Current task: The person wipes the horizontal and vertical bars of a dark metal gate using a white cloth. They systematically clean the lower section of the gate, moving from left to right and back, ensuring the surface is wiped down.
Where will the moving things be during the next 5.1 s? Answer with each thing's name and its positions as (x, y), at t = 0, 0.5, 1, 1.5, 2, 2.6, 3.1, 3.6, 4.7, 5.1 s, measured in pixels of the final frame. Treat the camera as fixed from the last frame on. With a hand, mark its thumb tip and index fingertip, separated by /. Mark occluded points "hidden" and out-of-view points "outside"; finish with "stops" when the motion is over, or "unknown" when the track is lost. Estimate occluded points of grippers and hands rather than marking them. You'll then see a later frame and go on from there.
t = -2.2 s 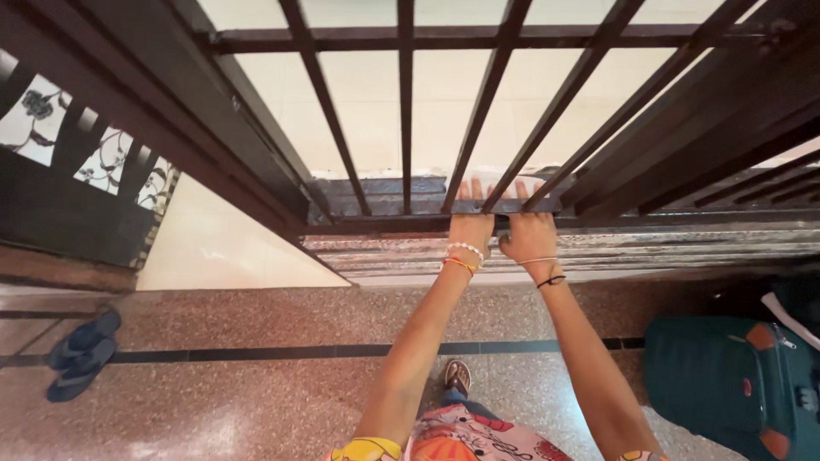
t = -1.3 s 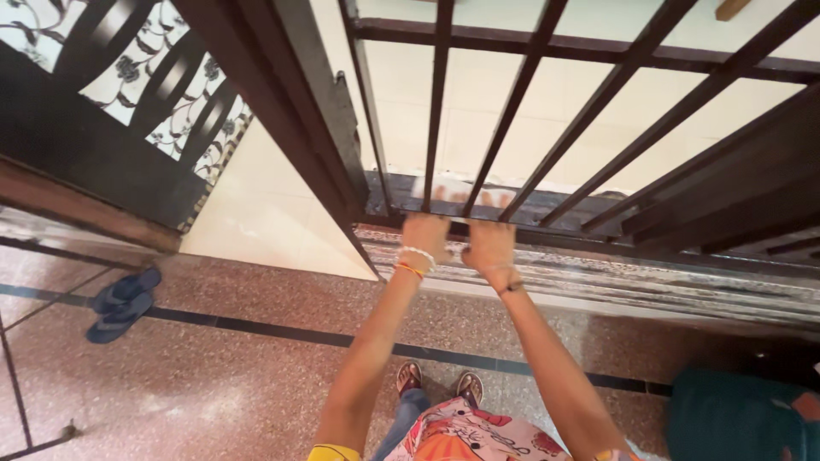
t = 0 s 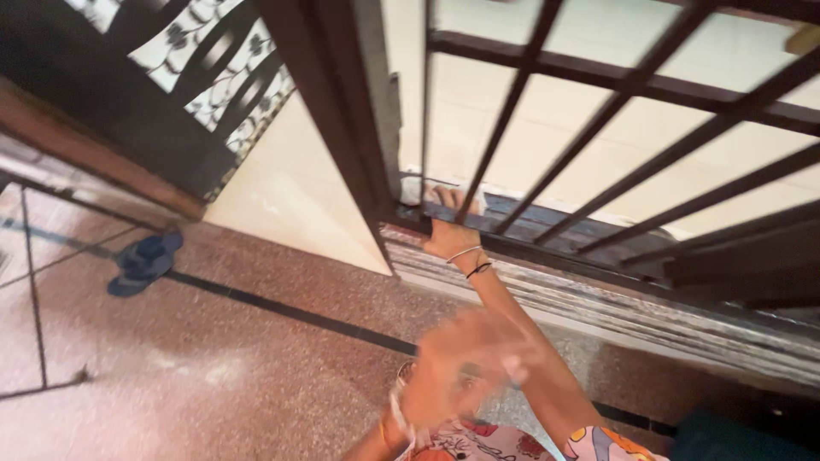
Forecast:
white cloth: (451, 200) (613, 251) (471, 223) (572, 258) (504, 245) (573, 260) (504, 214) (545, 221) (494, 210) (574, 234)
left hand: (506, 378)/(513, 362) outside/(494, 460) (480, 456)/(495, 443) (544, 328)/(548, 319) (499, 280)/(490, 240) (578, 297)/(558, 252) (518, 241)/(495, 208) (547, 235)/(539, 221) (461, 258)/(461, 225) (542, 273)/(536, 246)
right hand: (425, 239)/(427, 189) (572, 282)/(594, 242) (451, 277)/(463, 229) (550, 306)/(568, 262) (486, 282)/(501, 240) (561, 292)/(580, 256) (501, 240)/(513, 215) (542, 253)/(552, 222) (474, 241)/(487, 198) (545, 269)/(571, 226)

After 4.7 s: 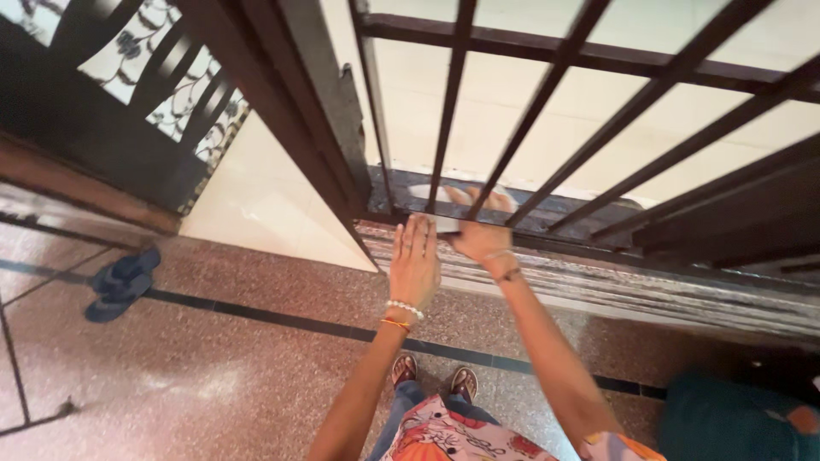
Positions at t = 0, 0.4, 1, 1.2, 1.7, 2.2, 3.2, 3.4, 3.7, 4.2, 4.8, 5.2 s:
white cloth: (461, 202) (541, 219) (494, 219) (559, 233) (434, 231) (557, 250) (557, 209) (511, 203) (401, 197) (528, 210) (433, 193) (543, 231)
left hand: (433, 253)/(430, 220) (514, 260)/(506, 233) (501, 252)/(473, 219) (573, 273)/(552, 232) (440, 251)/(422, 213) (567, 279)/(550, 234) (469, 233)/(454, 206) (462, 243)/(463, 221) (487, 206)/(473, 165) (490, 201)/(494, 176) (484, 218)/(487, 195) (528, 267)/(533, 240)
right hand: (445, 235)/(453, 191) (517, 255)/(538, 211) (497, 254)/(490, 223) (555, 277)/(565, 232) (431, 258)/(432, 217) (541, 279)/(566, 239) (526, 252)/(557, 222) (472, 238)/(498, 205) (401, 217)/(399, 188) (502, 228)/(519, 207) (411, 243)/(433, 206) (526, 272)/(536, 236)

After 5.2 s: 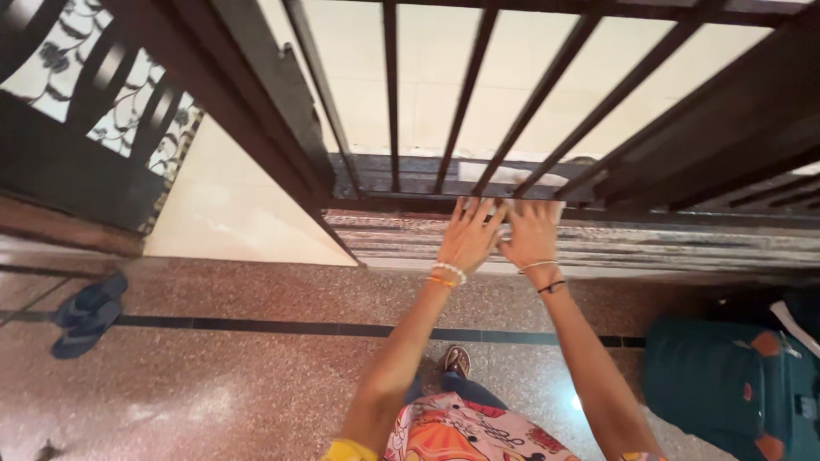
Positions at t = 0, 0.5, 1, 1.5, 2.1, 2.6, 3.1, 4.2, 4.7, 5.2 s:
white cloth: (510, 195) (416, 202) (508, 203) (466, 174) (490, 200) (465, 167) (388, 165) (505, 177) (374, 176) (524, 179)
left hand: (500, 232)/(501, 205) (414, 239)/(390, 201) (512, 240)/(495, 201) (472, 209)/(449, 178) (506, 239)/(479, 197) (445, 167)/(430, 139) (449, 162)/(446, 148) (451, 163)/(445, 155) stops
right hand: (499, 237)/(504, 201) (405, 245)/(400, 196) (504, 243)/(508, 197) (457, 215)/(459, 170) (488, 241)/(492, 196) (426, 190)/(432, 171) (418, 193)/(420, 174) (486, 207)/(505, 172) (355, 218)/(370, 171) (498, 218)/(520, 173)

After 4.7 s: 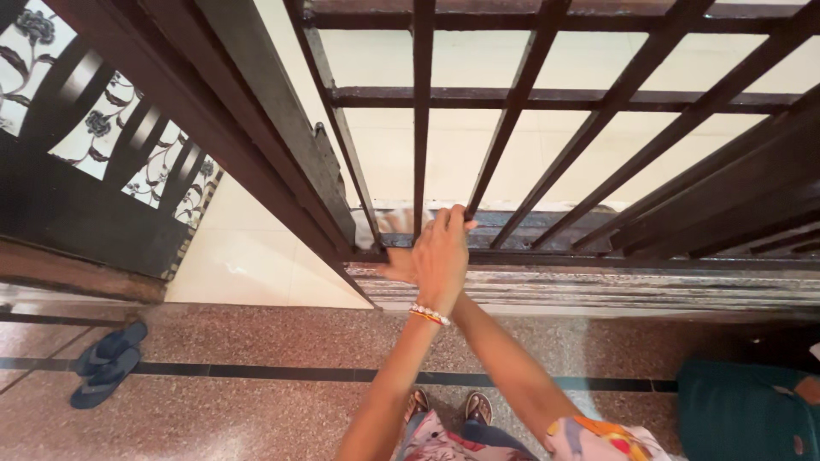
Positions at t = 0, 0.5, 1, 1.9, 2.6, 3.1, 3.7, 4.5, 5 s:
white cloth: (389, 228) (536, 228) (424, 251) (445, 249) (534, 228) (444, 222) (528, 247) (412, 233) (536, 254)
left hand: (461, 225)/(461, 210) (463, 223)/(459, 213) (449, 284)/(439, 256) (446, 271)/(428, 242) (523, 261)/(527, 243) (430, 263)/(436, 241) (506, 276)/(522, 245) (405, 273)/(396, 242) (517, 275)/(522, 245)
right hand: (372, 269)/(386, 223) (512, 266)/(532, 222) (424, 278)/(420, 247) (442, 289)/(443, 243) (525, 279)/(530, 241) (436, 271)/(437, 232) (522, 286)/(525, 245) (418, 278)/(404, 238) (524, 290)/(531, 247)

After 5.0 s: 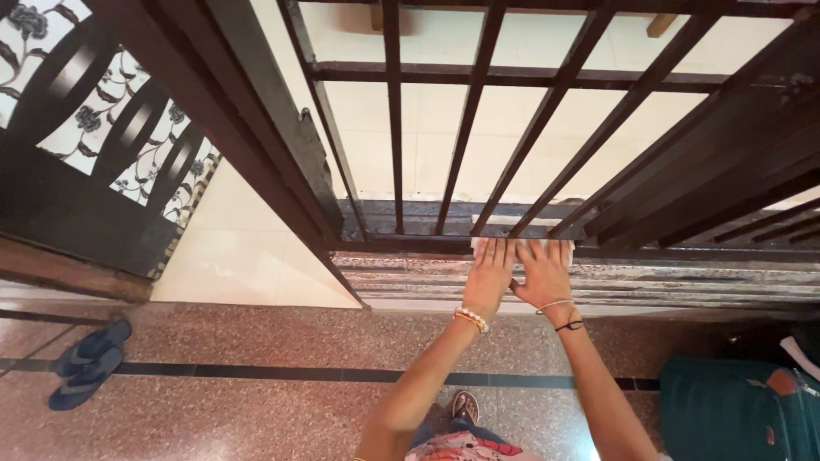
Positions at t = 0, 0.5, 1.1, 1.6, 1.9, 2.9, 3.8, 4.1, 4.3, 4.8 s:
white cloth: (520, 246) (418, 239) (449, 232) (481, 250) (511, 217) (423, 232) (506, 224) (452, 216) (405, 217) (508, 236)
left hand: (503, 266)/(507, 238) (401, 270)/(398, 237) (431, 270)/(431, 234) (451, 280)/(466, 243) (492, 247)/(498, 217) (409, 271)/(405, 239) (484, 246)/(489, 218) (426, 258)/(430, 218) (389, 264)/(384, 230) (488, 263)/(488, 236)
right hand: (509, 281)/(515, 240) (409, 283)/(405, 238) (445, 276)/(439, 238) (474, 289)/(474, 244) (501, 258)/(505, 217) (418, 279)/(414, 236) (495, 264)/(496, 219) (440, 260)/(439, 213) (407, 273)/(394, 226) (499, 282)/(503, 237)

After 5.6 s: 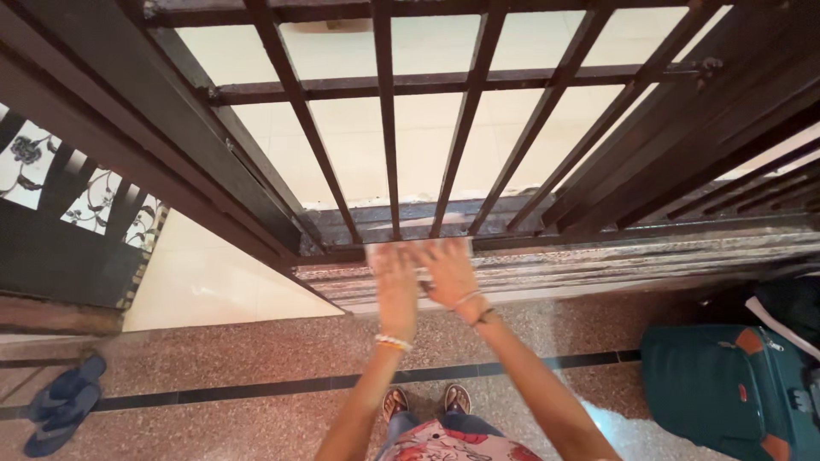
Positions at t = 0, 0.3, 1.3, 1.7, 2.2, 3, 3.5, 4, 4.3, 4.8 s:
white cloth: (419, 251) (479, 244) (483, 214) (434, 266) (566, 172) (581, 144) (578, 155) (524, 221) (569, 150) (586, 168)
left hand: (406, 276)/(399, 245) (461, 266)/(461, 239) (468, 254)/(470, 219) (440, 291)/(446, 272) (547, 219)/(539, 157) (587, 227)/(559, 149) (590, 233)/(566, 154) (544, 250)/(526, 206) (592, 213)/(556, 153) (616, 240)/(562, 169)
right hand: (423, 285)/(408, 244) (476, 280)/(473, 238) (481, 251)/(482, 227) (465, 295)/(457, 272) (577, 202)/(576, 168) (601, 204)/(602, 148) (640, 204)/(600, 146) (542, 223)/(521, 205) (608, 184)/(576, 153) (642, 209)/(595, 156)

